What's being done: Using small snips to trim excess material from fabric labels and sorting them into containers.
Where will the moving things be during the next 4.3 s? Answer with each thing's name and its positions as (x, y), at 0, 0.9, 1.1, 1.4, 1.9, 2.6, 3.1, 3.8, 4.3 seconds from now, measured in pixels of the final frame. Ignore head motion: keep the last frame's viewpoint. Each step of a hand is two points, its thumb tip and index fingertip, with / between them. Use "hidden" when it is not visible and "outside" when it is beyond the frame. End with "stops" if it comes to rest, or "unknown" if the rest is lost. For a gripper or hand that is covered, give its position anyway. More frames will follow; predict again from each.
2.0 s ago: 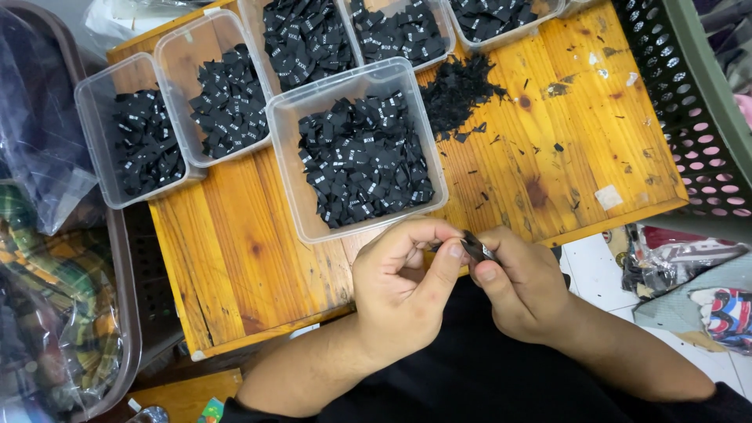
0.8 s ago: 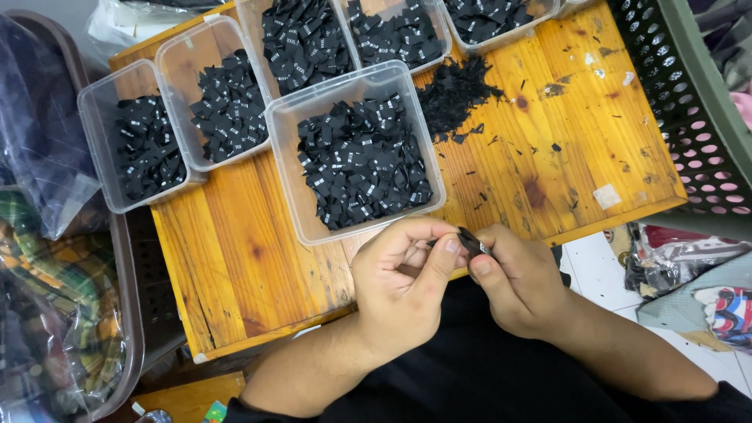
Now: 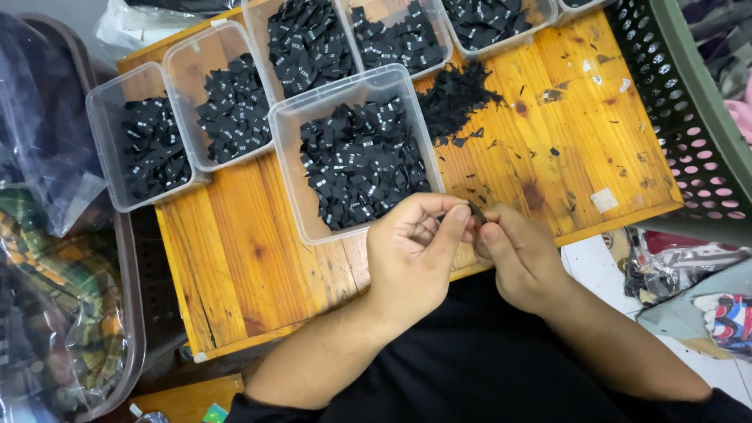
small black thread snips: (479, 219) (486, 245) (483, 252) stops
black fabric label: (459, 213) (451, 233) (451, 238) stops
left hand: (463, 209)/(467, 203) (446, 236)/(451, 231) (444, 241)/(450, 236) (443, 241)/(447, 234) (446, 245)/(451, 240) (450, 245)/(455, 240) stops
right hand: (488, 221)/(472, 247) (486, 262)/(473, 248) (479, 268)/(465, 249) (479, 269)/(470, 252) (478, 269)/(469, 251) (482, 268)/(475, 256) stops

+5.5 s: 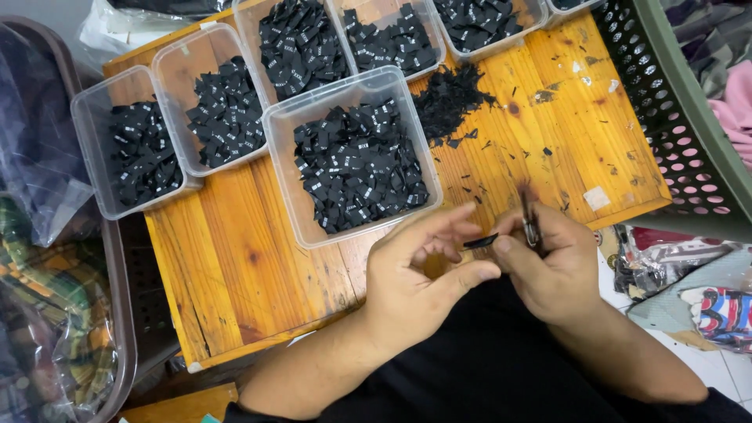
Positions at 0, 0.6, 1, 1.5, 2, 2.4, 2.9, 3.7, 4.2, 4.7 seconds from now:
small black thread snips: (530, 223) (523, 224) (529, 238) (520, 230) (502, 234) (514, 241) (519, 228) (523, 233) stops
black fabric label: (479, 242) (471, 232) (477, 237) (482, 254) (463, 239) (449, 227) (465, 236) stops
left hand: (494, 273)/(470, 210) (470, 240)/(465, 232) (476, 244)/(471, 238) (492, 273)/(497, 239) (489, 274)/(477, 252) (465, 235)/(449, 245) (467, 241)/(467, 230) (462, 238)/(462, 221) (462, 241)/(460, 223) (465, 245)/(463, 229)
right hand: (498, 238)/(497, 241) (492, 236)/(481, 219) (488, 246)/(487, 225) (486, 258)/(488, 256) (480, 265)/(469, 258) (470, 259)/(470, 240) (478, 244)/(480, 234) stops

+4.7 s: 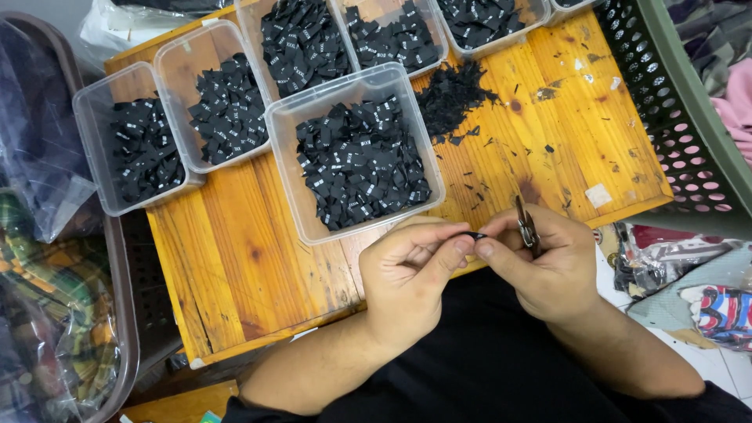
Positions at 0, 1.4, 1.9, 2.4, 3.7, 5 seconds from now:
small black thread snips: (528, 228) (524, 230) (527, 228) (530, 229) (530, 229) (521, 251)
black fabric label: (470, 235) (462, 228) (465, 232) (465, 231) (474, 239) (482, 253)
left hand: (467, 240)/(465, 224) (465, 231)/(470, 231) (472, 237)/(476, 233) (467, 236)/(470, 223) (479, 247)/(478, 233) (478, 261)/(469, 266)
right hand: (478, 242)/(483, 228) (476, 245)/(478, 231) (481, 245)/(482, 231) (481, 245)/(484, 229) (485, 241)/(488, 230) (493, 254)/(495, 241)

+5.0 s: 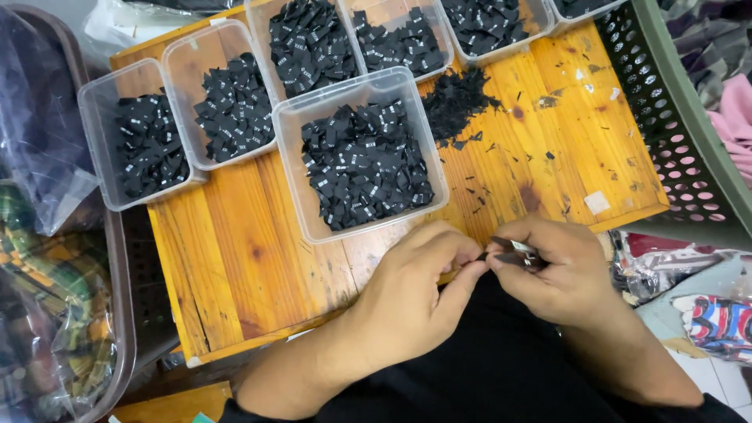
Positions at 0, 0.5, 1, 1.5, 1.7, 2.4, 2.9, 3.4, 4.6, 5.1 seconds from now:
small black thread snips: (521, 255) (523, 227) (526, 226) (532, 229) (536, 227) (534, 232) (535, 236) (529, 242) stops
black fabric label: (483, 256) (481, 241) (478, 238) (483, 237) (485, 236) (481, 243) (482, 246) (486, 253) (472, 246) (476, 245)
left hand: (480, 263)/(471, 269) (476, 260)/(468, 242) (465, 253)/(465, 241) (471, 255)/(469, 240) (471, 252)/(466, 239) (470, 258)/(455, 235) (470, 257)/(459, 244) (466, 256)/(470, 255) (474, 256)/(469, 240) (471, 251)/(470, 242)
right hand: (493, 258)/(496, 245) (493, 234)/(493, 240) (492, 234)/(492, 239) (488, 236)/(493, 236) (493, 230)/(499, 236) (491, 239)/(491, 240) (493, 244)/(493, 242) (491, 259)/(490, 241) (482, 243)/(485, 238) (479, 240)/(485, 226)

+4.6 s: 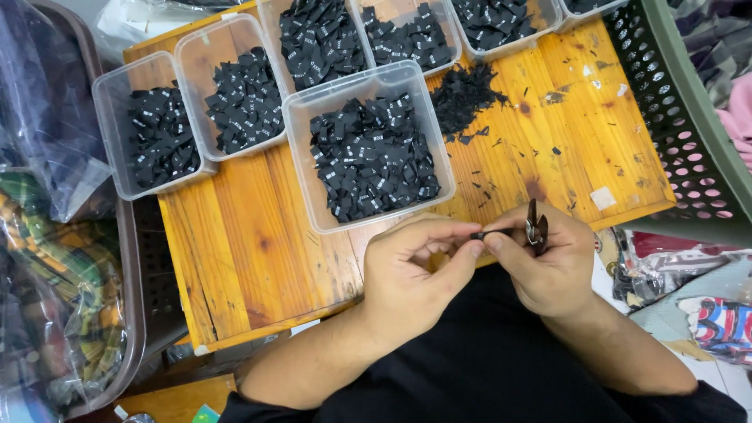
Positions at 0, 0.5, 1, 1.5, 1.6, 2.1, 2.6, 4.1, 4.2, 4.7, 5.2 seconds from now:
small black thread snips: (536, 229) (537, 228) (532, 229) (528, 227) (527, 228) (524, 230) (525, 226) (531, 219) (529, 218) (515, 221) (485, 239)
black fabric label: (479, 235) (484, 234) (478, 235) (471, 231) (470, 233) (479, 232) (477, 231) (479, 226) (478, 226) (473, 226) (461, 212)
left hand: (482, 244)/(477, 228) (479, 239)/(479, 230) (473, 236)/(472, 231) (460, 233)/(457, 230) (458, 235)/(456, 226) (471, 233)/(470, 221) (465, 229)/(469, 221) (472, 226)/(478, 217) (470, 225)/(475, 217) (465, 225)/(468, 213) (457, 212)/(454, 201)
right hand: (490, 234)/(492, 228) (487, 231)/(492, 217) (478, 232)/(484, 220) (480, 231)/(484, 220) (478, 231)/(484, 220) (477, 234)/(481, 223) (478, 233)/(483, 220) (492, 230)/(487, 219) (492, 231)/(488, 218) (489, 233)/(480, 227) (505, 231)/(463, 250)

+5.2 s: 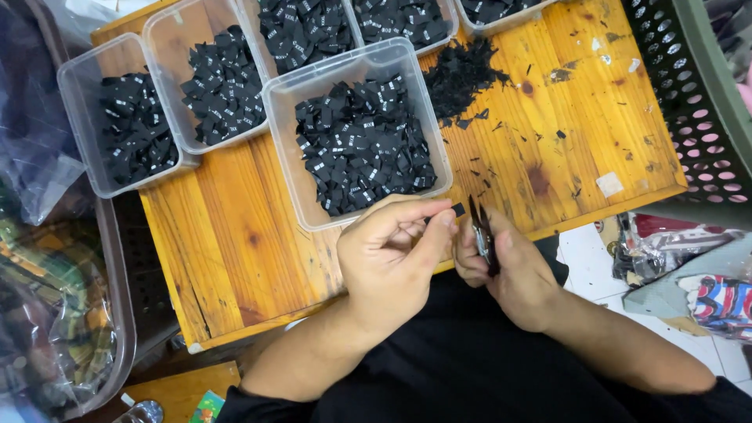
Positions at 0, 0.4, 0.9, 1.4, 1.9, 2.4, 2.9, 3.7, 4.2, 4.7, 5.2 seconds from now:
small black thread snips: (482, 236) (470, 242) (471, 242) (474, 248) (479, 235) (485, 223) (486, 216) (487, 215) (495, 221) (493, 218) (500, 220)
black fabric label: (456, 210) (457, 216) (463, 228) (466, 234) (474, 220) (484, 206) (487, 200) stops
left hand: (452, 210)/(448, 199) (454, 222)/(450, 211) (461, 232)/(457, 223) (463, 239)/(458, 230) (470, 226)/(467, 217) (480, 209)/(480, 199) (481, 203)/(481, 193) (479, 202)/(481, 192) (487, 207)/(491, 199) (486, 201)/(490, 193) (487, 203)/(489, 191)
right hand: (503, 228)/(458, 247) (483, 246)/(449, 260) (477, 252)/(454, 269) (477, 256)/(455, 273) (485, 243)/(463, 268) (492, 229)/(471, 259) (496, 224)/(476, 257) (500, 226)/(477, 258) (504, 229)/(480, 258) (500, 225)/(478, 258) (510, 225)/(484, 252)

